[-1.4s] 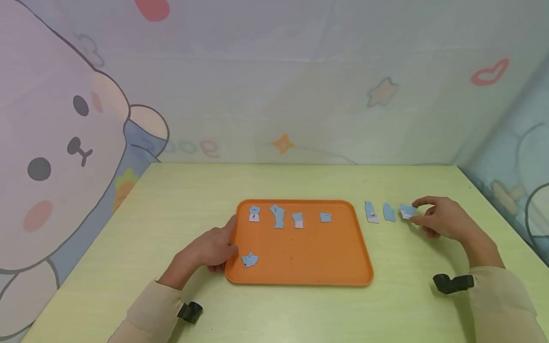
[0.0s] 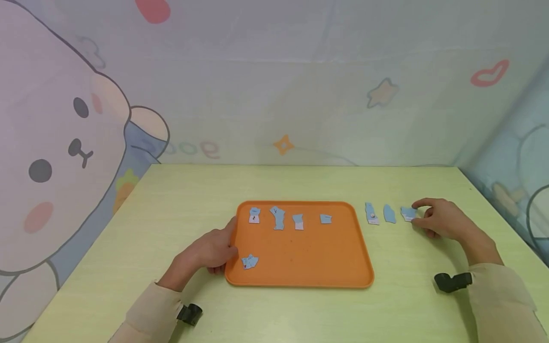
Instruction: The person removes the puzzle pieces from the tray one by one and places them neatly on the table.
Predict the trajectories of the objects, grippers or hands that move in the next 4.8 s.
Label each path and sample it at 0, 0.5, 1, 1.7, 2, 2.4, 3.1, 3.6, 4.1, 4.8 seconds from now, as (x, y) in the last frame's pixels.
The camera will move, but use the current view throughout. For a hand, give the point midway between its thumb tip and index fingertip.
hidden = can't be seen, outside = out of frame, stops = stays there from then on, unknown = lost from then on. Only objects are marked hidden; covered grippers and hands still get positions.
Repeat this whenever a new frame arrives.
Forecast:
right hand: (401, 213) (401, 202) (392, 195) (358, 203) (339, 214) (319, 222) (282, 241) (269, 250) (261, 254) (256, 256)

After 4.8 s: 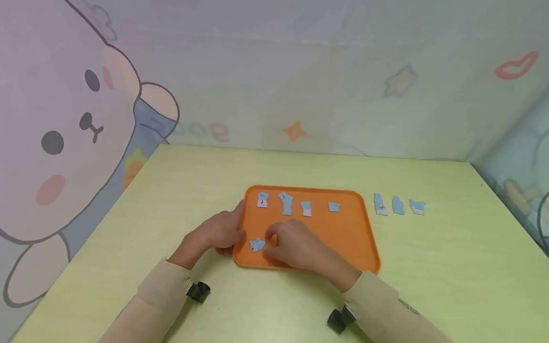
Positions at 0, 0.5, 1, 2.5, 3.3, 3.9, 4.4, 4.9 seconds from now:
jagged blue puzzle piece: (257, 245) (257, 245) (257, 245) (257, 245) (286, 226) (307, 224) (326, 215) (346, 209)
right hand: (265, 241) (263, 243) (263, 242) (258, 240) (285, 223) (304, 222) (321, 214) (341, 208)

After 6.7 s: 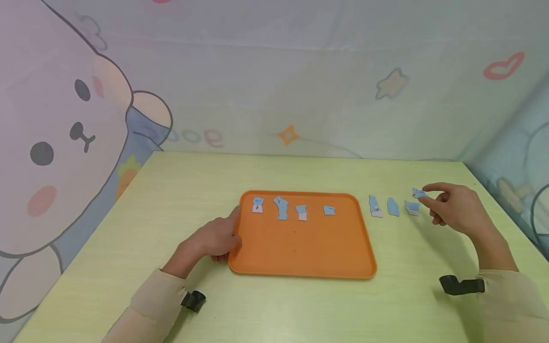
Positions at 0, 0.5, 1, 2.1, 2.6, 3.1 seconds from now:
jagged blue puzzle piece: (419, 193) (434, 195) (439, 201) (433, 207) (433, 207) hidden
right hand: (409, 194) (423, 194) (427, 199) (423, 193) (406, 182) (380, 185)

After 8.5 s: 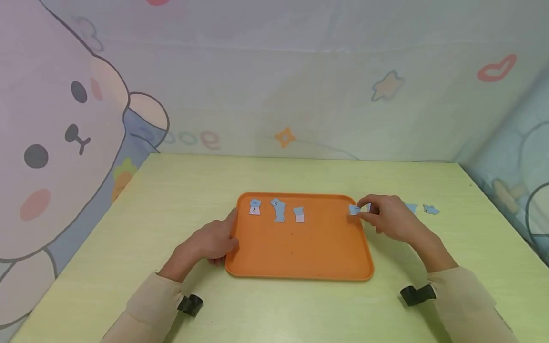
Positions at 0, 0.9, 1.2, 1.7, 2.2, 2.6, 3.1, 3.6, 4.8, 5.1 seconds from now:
small square blue puzzle piece: (354, 210) (373, 217) (377, 221) (377, 231) (377, 233) stops
right hand: (350, 212) (368, 218) (372, 222) (374, 229) (373, 232) (373, 232) (375, 220) (367, 214) (334, 210) (323, 209)

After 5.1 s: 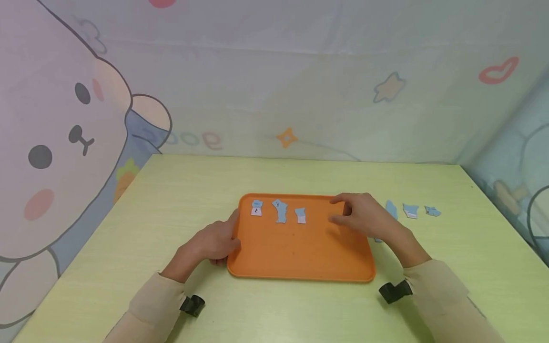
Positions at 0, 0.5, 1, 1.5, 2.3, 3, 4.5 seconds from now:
short blue and white puzzle piece: (300, 215) (300, 215) (300, 215) (300, 215) (300, 215) (301, 215) (326, 219)
right hand: (325, 210) (311, 212) (305, 214) (301, 216) (299, 215) (299, 214) (322, 216)

